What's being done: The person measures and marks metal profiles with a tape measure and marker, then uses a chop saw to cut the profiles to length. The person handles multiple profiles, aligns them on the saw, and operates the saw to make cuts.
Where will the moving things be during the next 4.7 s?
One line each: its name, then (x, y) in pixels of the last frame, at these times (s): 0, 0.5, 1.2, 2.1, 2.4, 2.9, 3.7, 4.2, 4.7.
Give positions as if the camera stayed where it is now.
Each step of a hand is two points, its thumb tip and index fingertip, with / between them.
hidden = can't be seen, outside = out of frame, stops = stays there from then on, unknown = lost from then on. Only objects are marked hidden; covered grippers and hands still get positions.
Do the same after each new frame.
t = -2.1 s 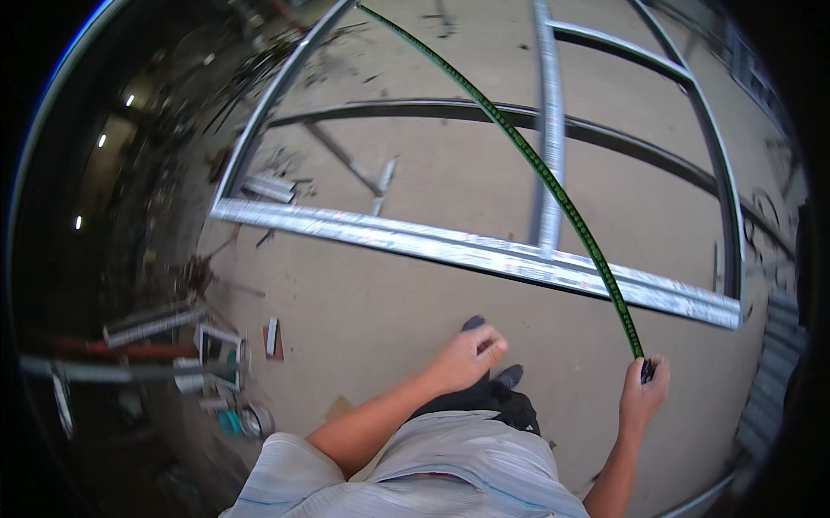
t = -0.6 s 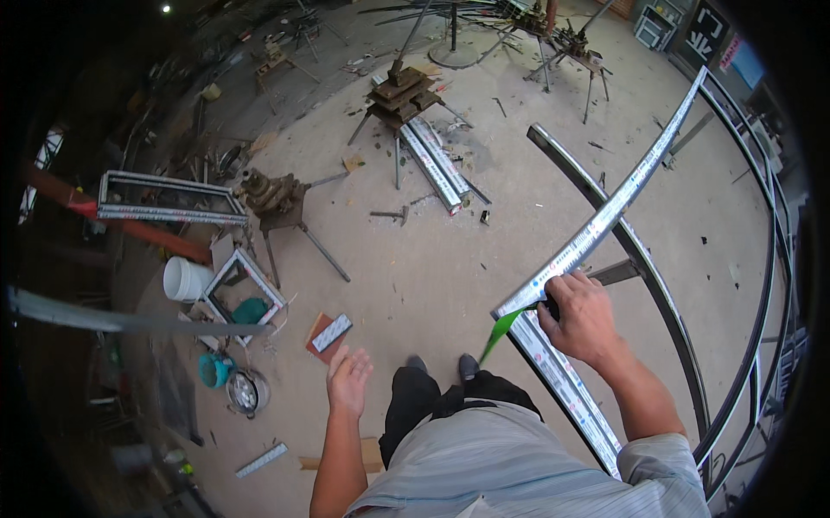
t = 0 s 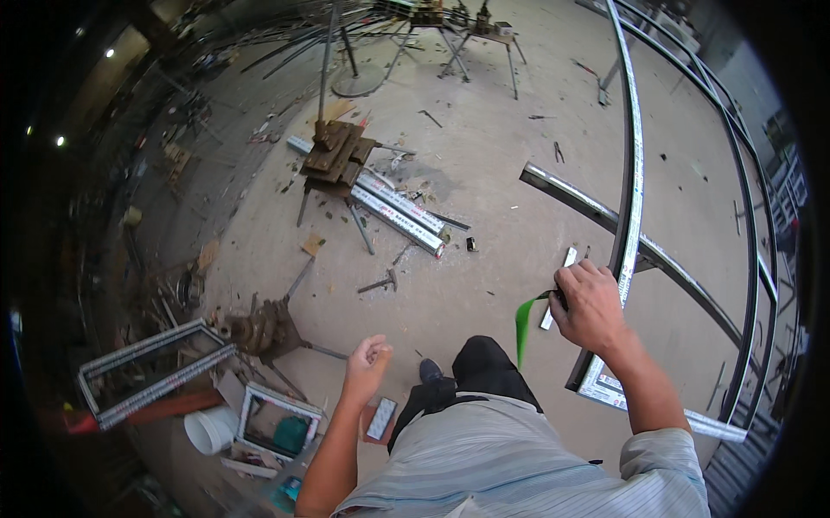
green tape measure: (529, 306) (523, 178) (517, 85) (571, 37) (595, 26) (609, 13) outside outside outside
left hand: (387, 348)/(383, 339) (385, 245)/(381, 242) (463, 98)/(463, 98) (541, 52)/(539, 58) (565, 38)/(562, 43) (587, 25)/(584, 29) outside outside outside
right hand: (556, 299)/(566, 290) (547, 177)/(551, 171) (569, 82)/(567, 75) (604, 24)/(603, 23) (625, 13)/(625, 13) (644, 4)/(643, 0) outside outside outside

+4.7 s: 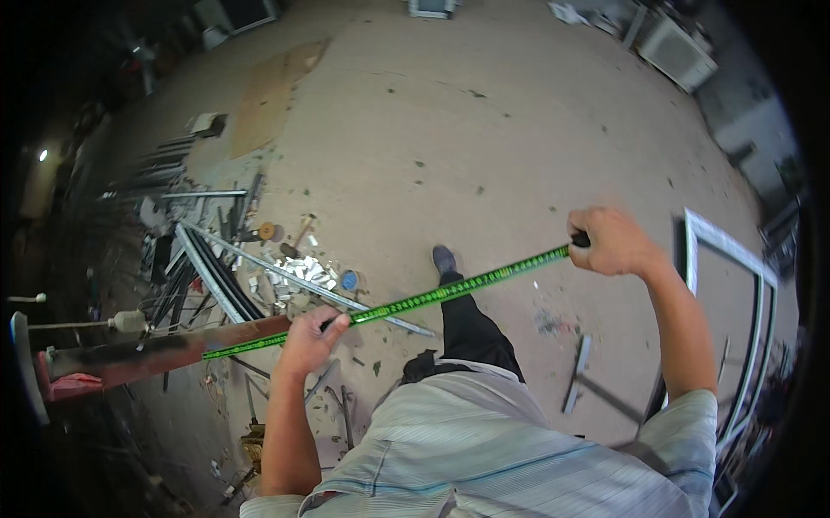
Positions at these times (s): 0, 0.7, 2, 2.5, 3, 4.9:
green tape measure: (441, 294) (351, 149) (215, 74) (186, 96) (153, 127) (199, 201)
left hand: (347, 321)/(339, 323) (319, 204)/(304, 215) (205, 109)/(203, 113) (190, 122)/(189, 127) (163, 146)/(163, 150) (203, 197)/(203, 201)
right hand: (580, 253)/(586, 240) (442, 68)/(445, 63) (236, 30)/(237, 30) (190, 59)/(190, 60) (148, 101)/(147, 101) (174, 200)/(172, 201)

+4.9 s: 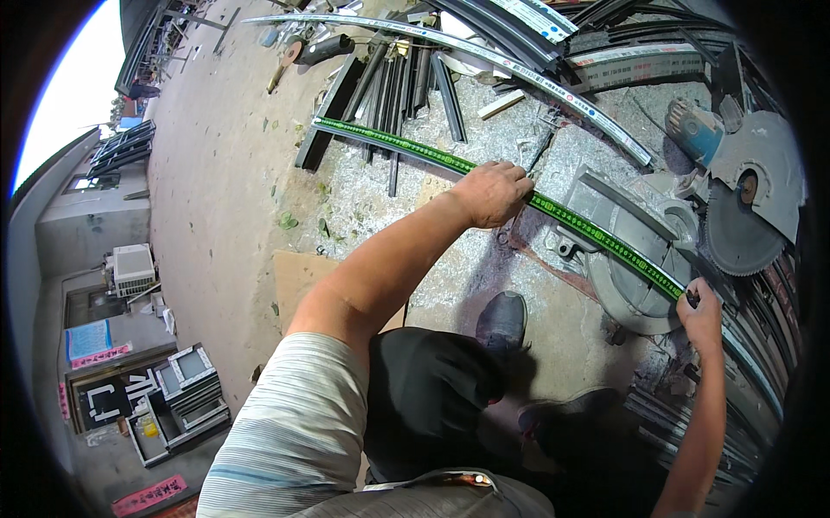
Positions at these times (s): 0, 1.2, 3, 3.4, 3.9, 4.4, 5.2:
green tape measure: (558, 211) (574, 221) (593, 233) (593, 234) (594, 235) (574, 223) (573, 223)
long aluminum profile with white film: (616, 237) (602, 235) (633, 250) (635, 251) (645, 255) stops
left hand: (521, 203)/(523, 190) (503, 194)/(506, 180) (491, 186)/(503, 171) (492, 191)/(505, 171) (526, 215)/(545, 182) (603, 289)/(635, 252) (604, 297)/(636, 257)
right hand: (686, 297)/(692, 298) (669, 286)/(676, 283) (663, 282)/(673, 276) stops

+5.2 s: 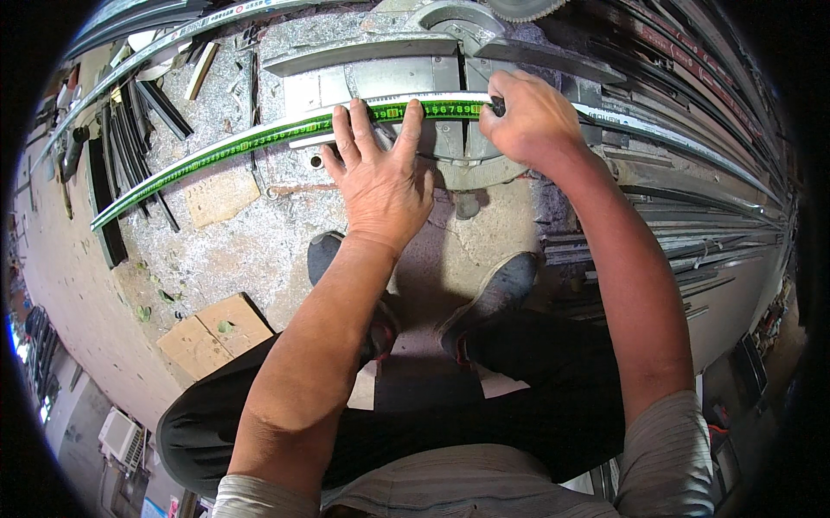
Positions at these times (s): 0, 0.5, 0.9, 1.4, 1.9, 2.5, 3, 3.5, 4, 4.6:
green tape measure: (311, 126) (324, 123) (381, 107) (379, 109) (379, 108) (378, 107) (375, 109) (324, 120) (315, 124) (315, 124)
white marker with red end: hidden hidden hidden hidden hidden (498, 179) (512, 196) (498, 160) (460, 152) (495, 86)
left hand: (420, 172)/(419, 103) (417, 168)/(419, 100) (415, 165)/(419, 99) (415, 161)/(413, 98) (410, 163)/(413, 98) (404, 165)/(413, 97) (405, 163)/(413, 98) (424, 167)/(419, 99) (428, 160)/(418, 101) (425, 169)/(419, 101)
right hand: (486, 110)/(498, 94) (481, 104)/(513, 82) (557, 185)/(555, 187) (456, 244)/(462, 245) (468, 180)/(471, 193) (476, 180)/(480, 191) (501, 192)/(505, 202) (472, 162)/(478, 161) (431, 163)/(433, 159) (451, 89)/(455, 92)

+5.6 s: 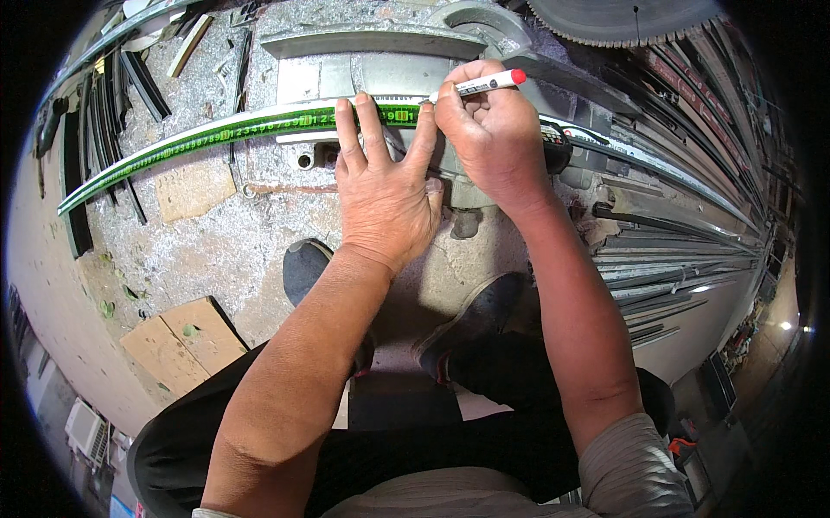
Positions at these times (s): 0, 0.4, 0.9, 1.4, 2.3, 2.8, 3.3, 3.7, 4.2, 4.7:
white marker with red end: (480, 85) (479, 86) (477, 86) (478, 85) (516, 107) (514, 167) (485, 164) (483, 165) (468, 170) (502, 177)
right hand: (441, 95)/(448, 92) (440, 97)/(449, 90) (438, 96)/(447, 89) (438, 96)/(448, 87) (473, 102)/(480, 95) (472, 171)/(480, 170) (451, 163)/(455, 166) (448, 168)/(453, 167) (435, 174)/(441, 175) (490, 171)/(482, 178)

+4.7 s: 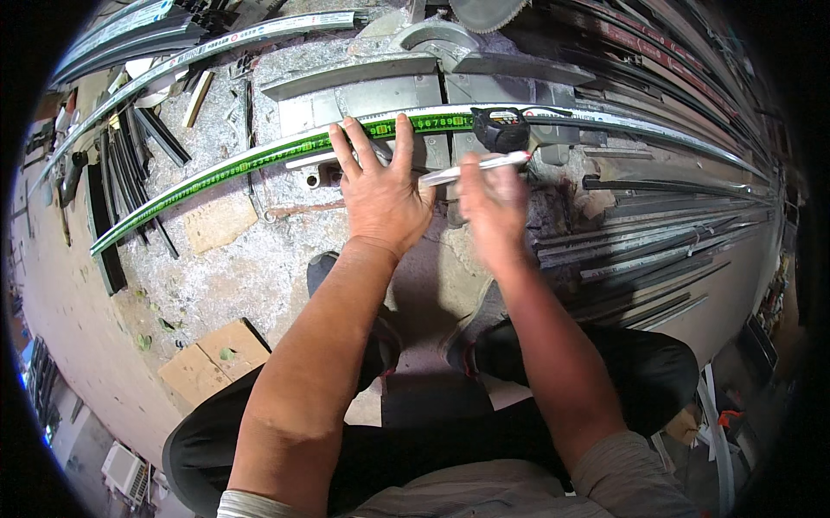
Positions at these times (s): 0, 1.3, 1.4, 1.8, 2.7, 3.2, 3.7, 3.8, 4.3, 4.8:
green tape measure: (311, 144) (265, 183) (344, 199) (331, 297) (330, 271) stops
long aluminum profile with white film: (434, 110) (428, 117) (426, 116) (431, 116) (435, 115) (434, 105) (440, 92) stops
left hand: (427, 177)/(404, 117) (366, 150)/(337, 116) (321, 138)/(292, 122) (260, 174)/(247, 144) (242, 177)/(236, 154) (245, 163)/(242, 141) (270, 137)/(258, 112) (276, 132)/(259, 112) (290, 129)/(264, 84) (291, 125)/(268, 88)
right hand: (468, 162)/(464, 171) (467, 182)/(477, 151) (463, 209)/(474, 180) (447, 277)/(454, 249) (584, 134)/(588, 104) (595, 122)/(595, 99) (614, 117)/(613, 96) (616, 116)/(616, 94) stops

